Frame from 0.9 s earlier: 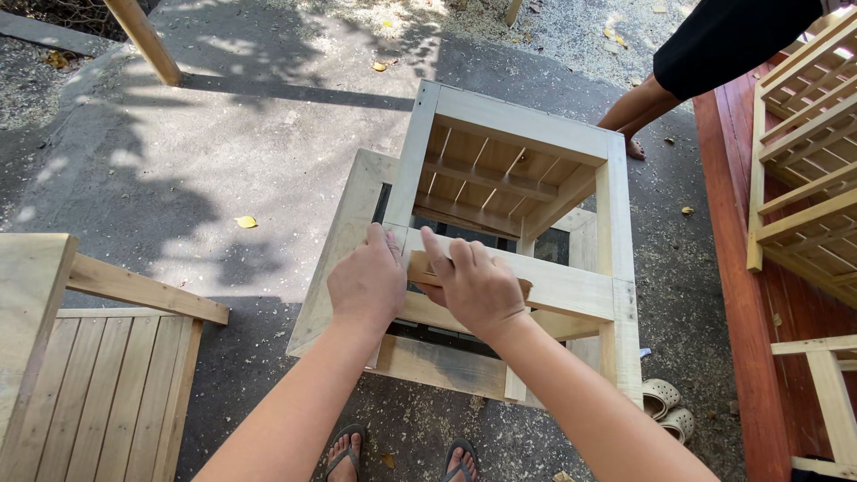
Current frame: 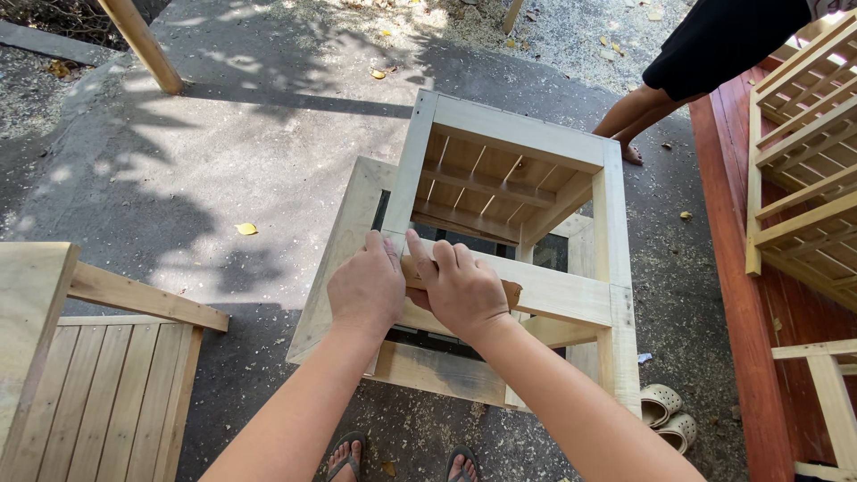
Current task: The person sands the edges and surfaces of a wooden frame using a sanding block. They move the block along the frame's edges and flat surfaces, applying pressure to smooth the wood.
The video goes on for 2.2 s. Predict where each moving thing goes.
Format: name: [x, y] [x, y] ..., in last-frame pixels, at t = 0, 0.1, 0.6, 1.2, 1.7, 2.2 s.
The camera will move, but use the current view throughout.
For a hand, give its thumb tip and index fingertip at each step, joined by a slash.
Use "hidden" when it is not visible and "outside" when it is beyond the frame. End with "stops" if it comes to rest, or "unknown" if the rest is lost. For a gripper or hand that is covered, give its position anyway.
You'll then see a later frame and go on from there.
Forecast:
brown sanding block: [462, 283] [482, 287] [477, 287] [528, 300] stops
right hand: [426, 288]/[427, 237] [430, 295]/[437, 241] [428, 293]/[433, 241] [471, 307]/[482, 250] [462, 304]/[477, 247] [463, 305]/[477, 250]

